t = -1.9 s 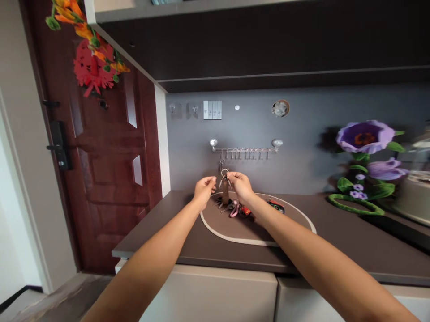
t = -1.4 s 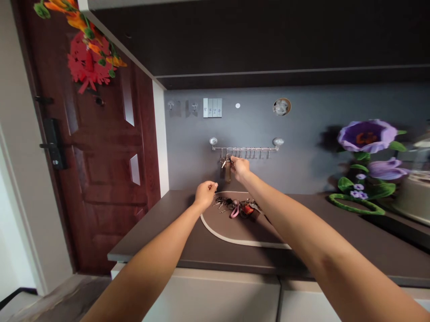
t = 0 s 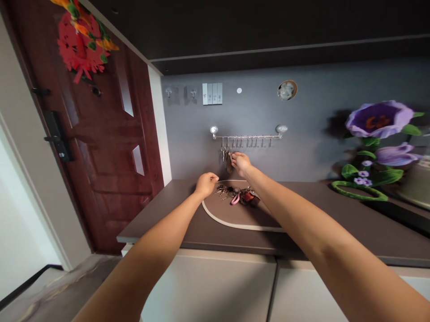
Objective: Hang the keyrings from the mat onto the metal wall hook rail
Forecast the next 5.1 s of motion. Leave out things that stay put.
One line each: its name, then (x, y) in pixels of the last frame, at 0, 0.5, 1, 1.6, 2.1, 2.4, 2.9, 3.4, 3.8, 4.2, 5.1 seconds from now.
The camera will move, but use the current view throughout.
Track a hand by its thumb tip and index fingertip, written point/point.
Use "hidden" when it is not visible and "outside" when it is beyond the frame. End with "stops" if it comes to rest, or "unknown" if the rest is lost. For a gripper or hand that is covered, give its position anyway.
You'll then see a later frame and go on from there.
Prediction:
keyring with black-headed key: hidden hidden hidden (222, 190) (222, 190) (222, 186) (221, 180) (223, 182) (224, 182) (228, 177) (235, 151)
left hand: (218, 179)/(219, 180) (219, 185)/(222, 184) (218, 188)/(220, 188) (217, 188)/(218, 190) (217, 187)/(217, 189) (220, 183)/(219, 185) (221, 177)/(218, 178) (221, 179)/(219, 178) (222, 175)/(222, 175) (222, 177)/(223, 181) (222, 180)/(222, 187)
right hand: (231, 155)/(233, 154) (228, 176)/(228, 174) (227, 187)/(226, 187) (227, 187)/(225, 188) (228, 187)/(225, 188) (227, 184)/(224, 184) (225, 178)/(221, 175) (225, 177)/(224, 179) (226, 175)/(225, 178) (230, 170)/(230, 174) (238, 143)/(237, 146)

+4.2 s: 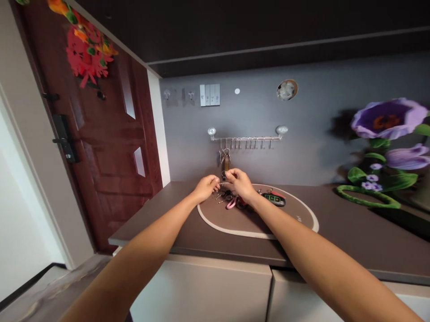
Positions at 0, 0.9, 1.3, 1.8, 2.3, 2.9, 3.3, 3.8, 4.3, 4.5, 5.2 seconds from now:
keyring with black-headed key: (224, 179) (233, 153) stops
keyring with silver keys: hidden hidden hidden hidden hidden (220, 196) (220, 196) (220, 196) (220, 196) (218, 192) (220, 180)
left hand: (219, 179)/(220, 184) (219, 183)/(219, 190) (218, 183)/(219, 189) (216, 183)/(217, 189) (215, 185)/(217, 188) (218, 194)/(218, 195) (217, 194)/(217, 195) (214, 195)/(217, 196) (213, 190)/(214, 194) (212, 186)/(215, 189) (212, 175)/(215, 179)
right hand: (226, 172)/(226, 176) (236, 145)/(234, 147) unknown

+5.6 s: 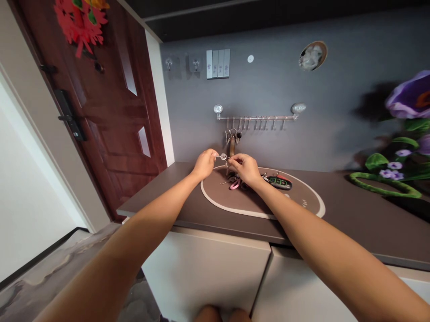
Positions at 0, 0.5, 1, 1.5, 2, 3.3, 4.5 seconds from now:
keyring with silver keys: (225, 160) (230, 162) (233, 158) (238, 154) (246, 137) stops
left hand: (214, 153)/(218, 158) (222, 158)/(223, 162) (230, 166)/(231, 170) (227, 164)/(229, 171) (228, 167)/(230, 173) (226, 166)/(228, 172) (228, 171)/(232, 168)
right hand: (230, 160)/(229, 162) (234, 153)/(233, 157) (235, 153)/(235, 156) (242, 146)/(241, 152) (251, 127)/(251, 129) (248, 132)/(248, 134) (245, 158)/(242, 158)

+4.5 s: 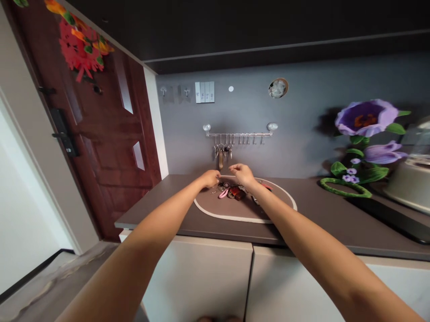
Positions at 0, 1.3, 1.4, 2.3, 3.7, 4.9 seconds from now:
keyring with black-headed key: (222, 185) (221, 180) (222, 179) (226, 174) (233, 148) (233, 151)
left hand: (217, 181)/(221, 178) (220, 173)/(221, 176) (220, 172)/(221, 174) (226, 168)/(226, 168) (223, 177)/(222, 181) (222, 178)/(223, 180)
right hand: (231, 169)/(229, 169) (228, 178)/(225, 177) (228, 177)/(224, 176) (229, 168)/(229, 171) (237, 142)/(237, 143) (239, 154)/(238, 152)

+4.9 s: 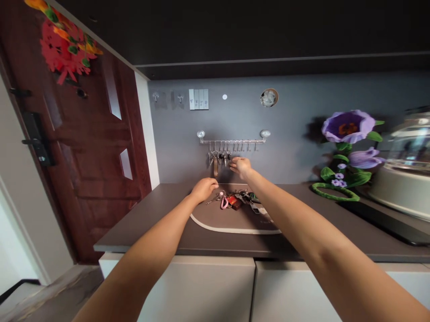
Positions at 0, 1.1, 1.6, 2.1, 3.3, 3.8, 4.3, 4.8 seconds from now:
keyring with pink loop: (224, 201) (223, 202) (222, 200) (221, 197) (225, 187) (230, 179) (237, 170) (236, 161)
left hand: (217, 186)/(218, 188) (219, 191)/(220, 193) (216, 186)/(216, 189) (215, 179)/(216, 182) (220, 174)/(220, 175) (224, 177)/(225, 179) (224, 183)/(224, 190) (224, 185)/(224, 193)
right hand: (233, 160)/(233, 159) (227, 187)/(222, 185) (226, 187)/(222, 185) (223, 185)/(221, 182) (225, 177)/(225, 179) (232, 172)/(232, 174) (239, 158)/(238, 159) (237, 151)/(237, 150)

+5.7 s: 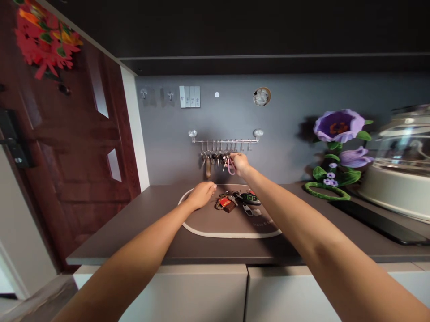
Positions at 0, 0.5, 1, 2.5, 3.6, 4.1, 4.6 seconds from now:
keyring with dark brown strap: (229, 207) (229, 207) (229, 207) (229, 207) (230, 197) (235, 189) (240, 182)
left hand: (216, 186)/(215, 194) (216, 186)/(215, 194) (216, 186)/(215, 194) (220, 190)/(222, 190) (218, 185)/(221, 186) (219, 184)/(222, 185) (224, 186)/(226, 187)
right hand: (230, 155)/(230, 155) (230, 156)/(229, 157) (229, 158)/(229, 159) (235, 202)/(230, 199) (234, 194)/(231, 192) (236, 180)/(234, 181) (242, 168)/(240, 172)

